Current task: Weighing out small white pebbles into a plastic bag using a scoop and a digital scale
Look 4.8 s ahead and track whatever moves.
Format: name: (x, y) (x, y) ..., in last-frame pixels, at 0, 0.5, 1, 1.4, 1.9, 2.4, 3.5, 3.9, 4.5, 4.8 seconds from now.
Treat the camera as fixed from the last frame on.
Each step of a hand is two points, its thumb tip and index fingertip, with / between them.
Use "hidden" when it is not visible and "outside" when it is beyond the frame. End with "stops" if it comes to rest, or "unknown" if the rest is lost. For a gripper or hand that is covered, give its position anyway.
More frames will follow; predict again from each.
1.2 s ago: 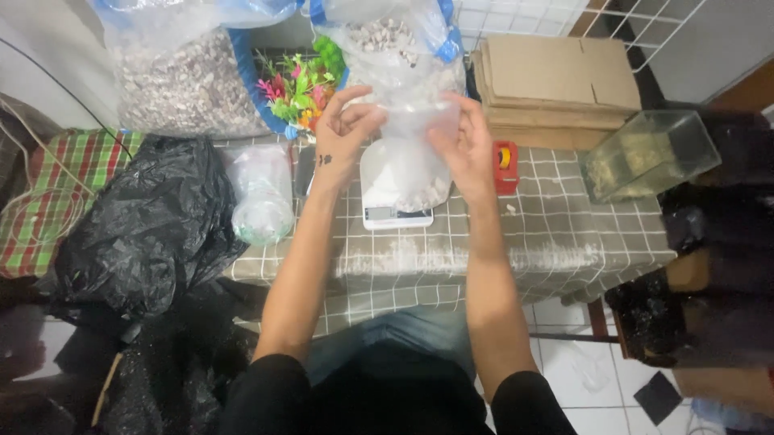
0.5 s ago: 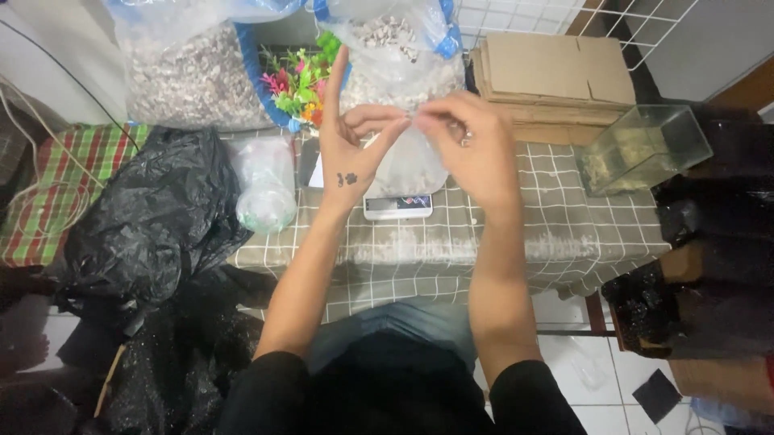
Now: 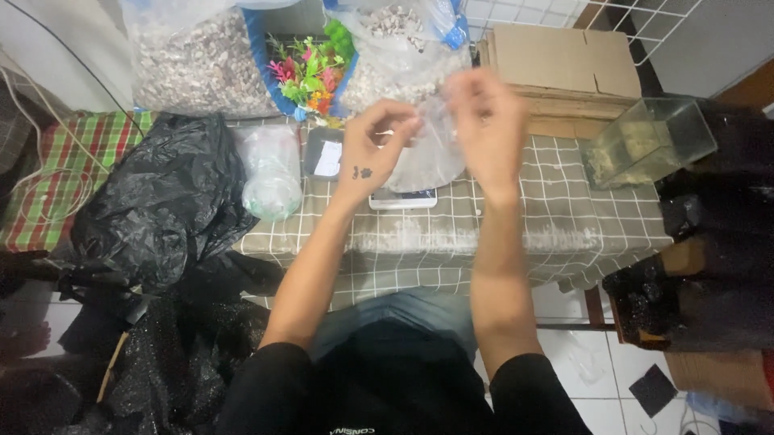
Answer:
small clear plastic bag of white pebbles: (426, 151) (422, 145) (405, 121) (418, 113) (412, 116) (426, 114) (417, 113) (414, 121) (419, 132) (407, 134)
left hand: (417, 120)/(421, 118) (402, 99)/(394, 106) (349, 61)/(330, 37) (405, 113)/(409, 121) (410, 123)/(410, 111) (388, 138)/(399, 99) (409, 122)/(410, 102) (409, 126)/(413, 107) (419, 143)/(410, 124) (397, 126)/(381, 115)
right hand: (454, 81)/(446, 90) (465, 109)/(500, 73) (421, 139)/(422, 135) (442, 107)/(435, 112) (423, 125)/(419, 122) (442, 125)/(441, 104) (426, 125)/(420, 122) (423, 125)/(430, 104) (445, 121)/(440, 115) (428, 124)/(420, 109)

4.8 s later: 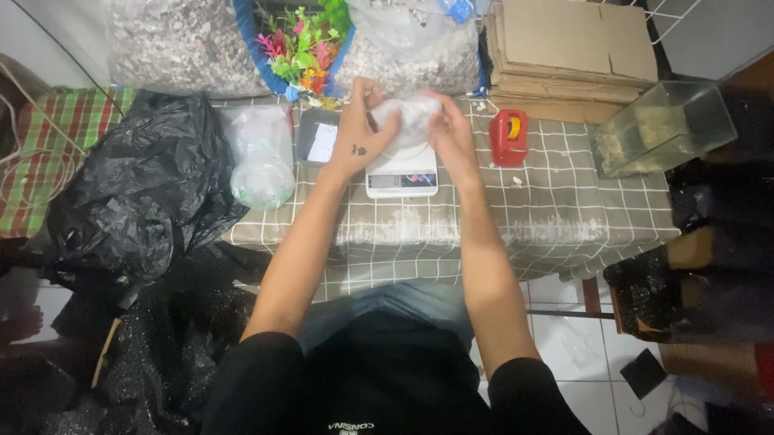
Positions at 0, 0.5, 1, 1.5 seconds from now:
small clear plastic bag of white pebbles: (408, 121) (403, 130) (400, 135) hidden
left hand: (396, 111)/(379, 98) (390, 108)/(387, 108) (353, 115)/(358, 107) (212, 170)/(222, 156)
right hand: (430, 110)/(421, 93) (423, 112)/(433, 97) (437, 106)/(439, 93) (359, 121)/(350, 116)

